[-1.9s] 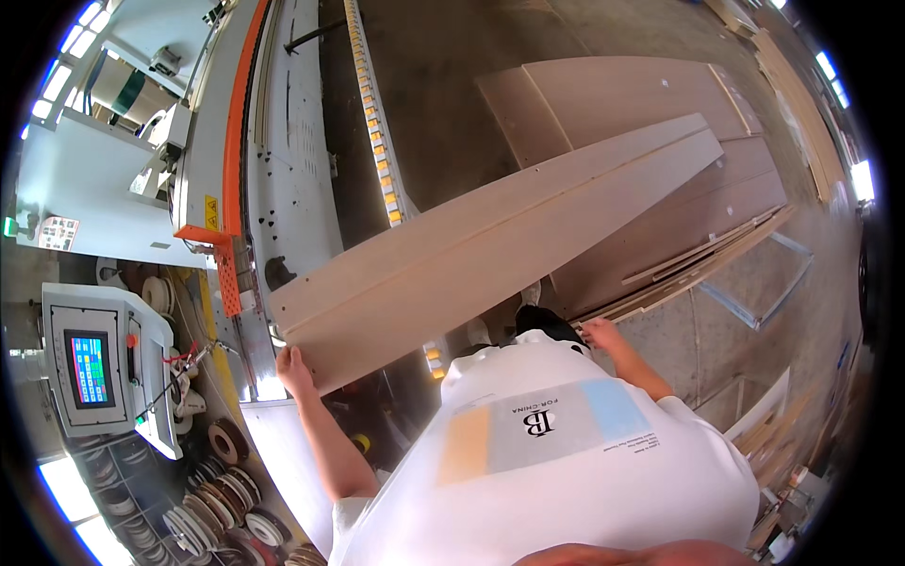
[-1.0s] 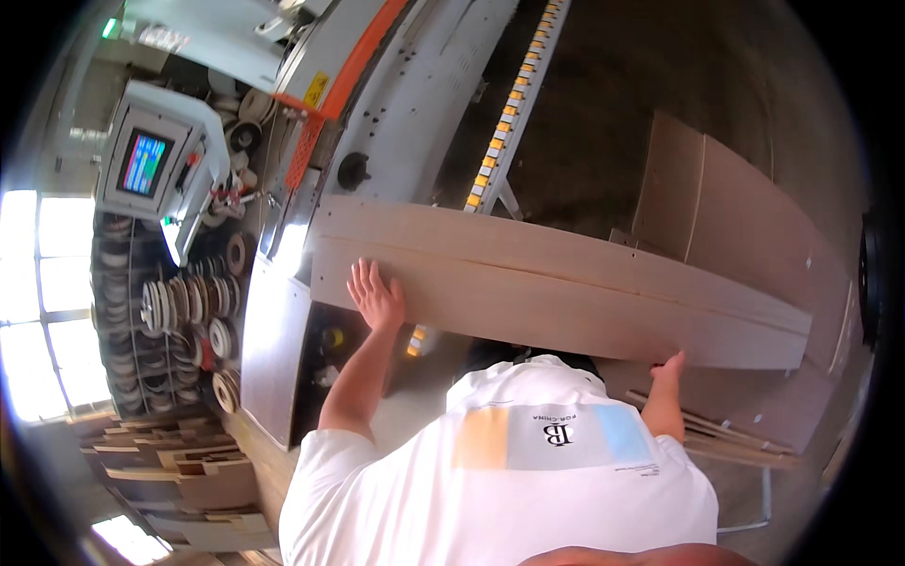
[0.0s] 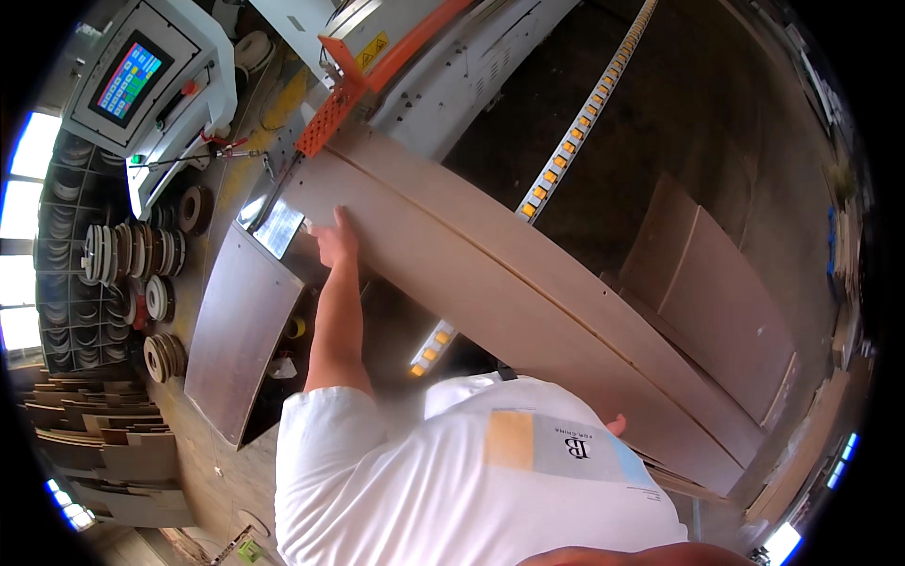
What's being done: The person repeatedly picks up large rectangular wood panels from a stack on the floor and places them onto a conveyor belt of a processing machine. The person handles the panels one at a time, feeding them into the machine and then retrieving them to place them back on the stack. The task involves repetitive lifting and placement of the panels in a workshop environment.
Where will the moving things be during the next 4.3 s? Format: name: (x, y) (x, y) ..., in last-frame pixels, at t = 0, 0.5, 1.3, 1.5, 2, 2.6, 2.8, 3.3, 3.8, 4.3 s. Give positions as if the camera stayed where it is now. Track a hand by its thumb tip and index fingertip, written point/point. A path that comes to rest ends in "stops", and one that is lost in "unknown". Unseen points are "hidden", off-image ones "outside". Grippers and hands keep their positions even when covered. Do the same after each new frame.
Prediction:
long grooved wood panel: (530, 297) (518, 280) (521, 248) (537, 237) (580, 188) (644, 141) stops
red-handled air blow gun: (226, 151) (226, 151) (226, 151) (226, 151) (226, 151) (223, 153) (210, 149) (475, 274) (558, 389) (585, 425)
left hand: (339, 207)/(312, 226) (333, 186)/(321, 210) (347, 171)/(332, 197) (355, 157)/(340, 183) (366, 141)/(358, 147) (232, 157)/(229, 162) (216, 158)/(210, 163) (447, 263)/(450, 247) (532, 371)/(540, 357) (560, 403)/(573, 391)
right hand: (625, 410)/(611, 399) (633, 397)/(618, 388) (648, 371)/(632, 363) (653, 358)/(637, 350) (663, 311)/(649, 318) (581, 366)/(587, 360) (582, 391)/(587, 387) (558, 413)/(561, 411) (506, 476)/(501, 475) (527, 460)/(525, 457)

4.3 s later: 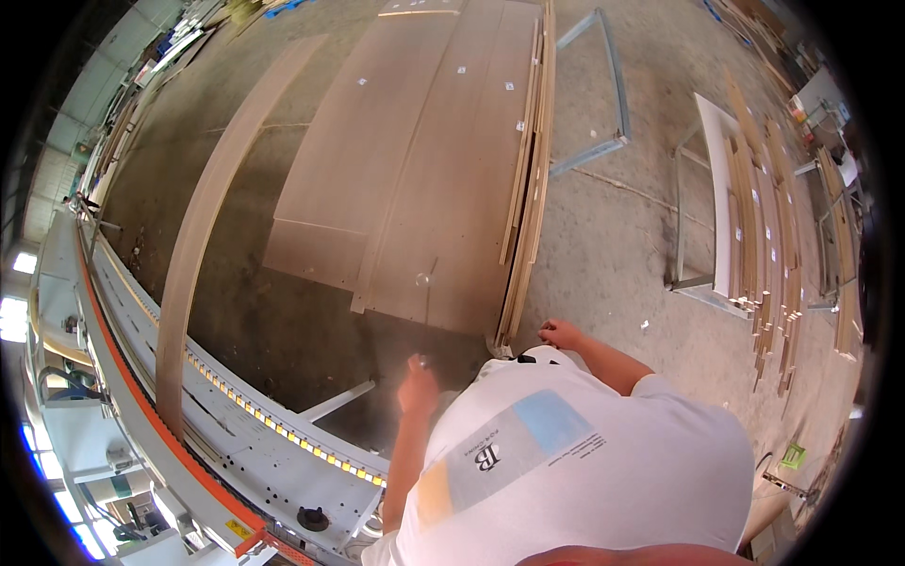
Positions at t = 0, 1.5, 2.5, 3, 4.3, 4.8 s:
red-handled air blow gun: (421, 361) (427, 497) outside hidden hidden hidden
narrow wood strip: (403, 156) (403, 156) (403, 156) (403, 156) (380, 156) (388, 142)
left hand: (428, 372)/(416, 358) (447, 487)/(435, 479) outside (323, 541)/(320, 541) (373, 291)/(361, 284) (387, 313)/(374, 297)
right hand: (539, 334)/(541, 332) (478, 317)/(484, 327) (482, 387)/(486, 383) (510, 374)/(515, 373) (554, 414)/(554, 421) (556, 441)/(554, 444)

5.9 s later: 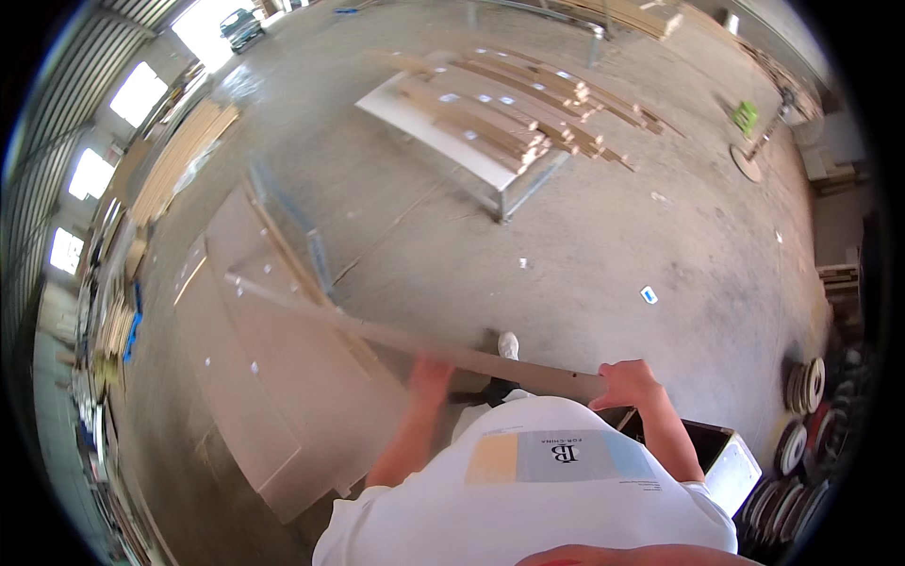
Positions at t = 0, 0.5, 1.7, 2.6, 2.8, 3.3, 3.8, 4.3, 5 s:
narrow wood strip: (382, 337) (451, 235) (549, 94) (521, 103) (517, 101) (506, 99) stops
left hand: (425, 354)/(435, 352) (497, 277)/(498, 272) (582, 119)/(580, 121) (564, 248)/(555, 252) (578, 237)/(568, 242) (585, 376)/(585, 378) (582, 414)/(578, 412) (515, 463)/(514, 461) (379, 491)/(379, 493)
right hand: (597, 402)/(608, 379) (667, 296)/(673, 281) (679, 174)/(685, 171) (621, 175)/(621, 164) (620, 164)/(620, 151) (592, 243)/(590, 243) (551, 278)/(551, 277) (466, 334)/(470, 332) (501, 349)/(511, 344)

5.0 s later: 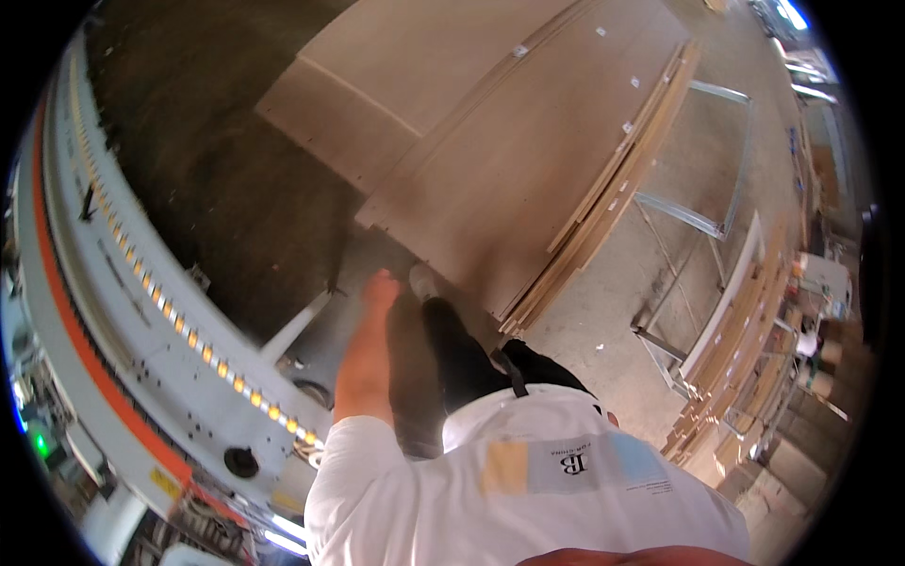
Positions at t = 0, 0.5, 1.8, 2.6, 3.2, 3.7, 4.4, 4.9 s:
narrow wood strip with white label: (481, 88) (477, 79) (638, 136) (685, 406) (729, 433) (728, 439) (735, 457) (735, 431)
left hand: (393, 283)/(385, 276) (369, 232)/(358, 214) (547, 382)/(521, 353) (652, 399)/(652, 404) (693, 448)/(689, 446) (699, 445)/(698, 445) (695, 457)/(693, 454) (652, 438)/(649, 431)
right hand: (595, 412)/(594, 414) (585, 462)/(585, 466) (550, 319)/(547, 319) (613, 541)/(620, 538) (624, 528)/(631, 527) (632, 515)/(632, 515) (662, 497)/(662, 497) (668, 470)/(672, 470)

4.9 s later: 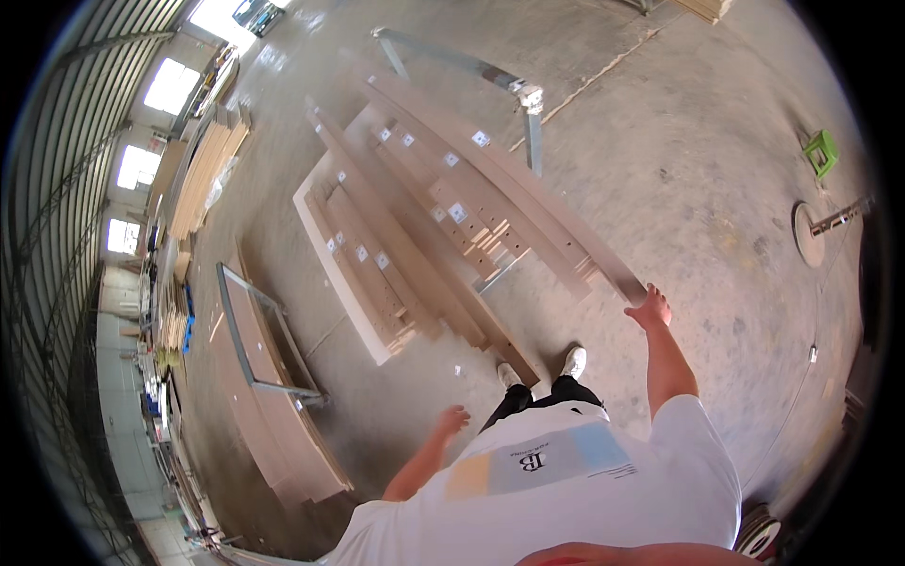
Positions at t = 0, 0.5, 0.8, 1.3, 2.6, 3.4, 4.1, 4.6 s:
narrow wood strip with white label: (509, 167) (493, 173) (428, 197) (428, 197) hidden hidden hidden hidden
long wood panel with drilled holes: (275, 429) (275, 429) (275, 429) (275, 429) (275, 429) (287, 440) (288, 434) (262, 447)
left hand: (467, 412)/(467, 406) (496, 441)/(496, 434) (475, 458)/(473, 452) (459, 526)/(462, 525) (356, 524)/(359, 522) (324, 495)/(318, 495) (319, 491)/(326, 492) (297, 522)/(301, 520)
right hand: (632, 311)/(651, 286) (635, 300)/(656, 279) (576, 336)/(581, 320) (496, 431)/(493, 423) (383, 471)/(388, 468) (372, 526)/(378, 525) (351, 519)/(358, 520) (291, 478)/(300, 479)

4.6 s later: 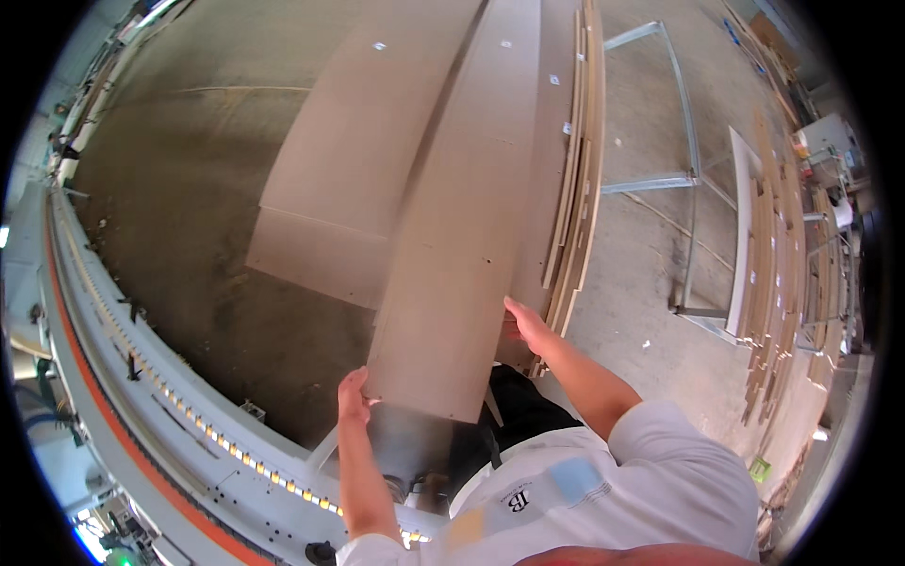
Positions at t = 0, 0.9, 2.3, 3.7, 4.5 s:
long wood panel with drilled holes: (474, 177) (417, 366) (392, 403) (369, 449) (317, 414)
left hand: (364, 371)/(371, 370) (373, 541)/(380, 546) (367, 549)/(355, 560) outside (313, 559)/(333, 564)
right hand: (510, 302)/(503, 311) (464, 359)/(464, 366) (471, 251)/(470, 262) (452, 335)/(454, 341) (390, 301)/(401, 307)

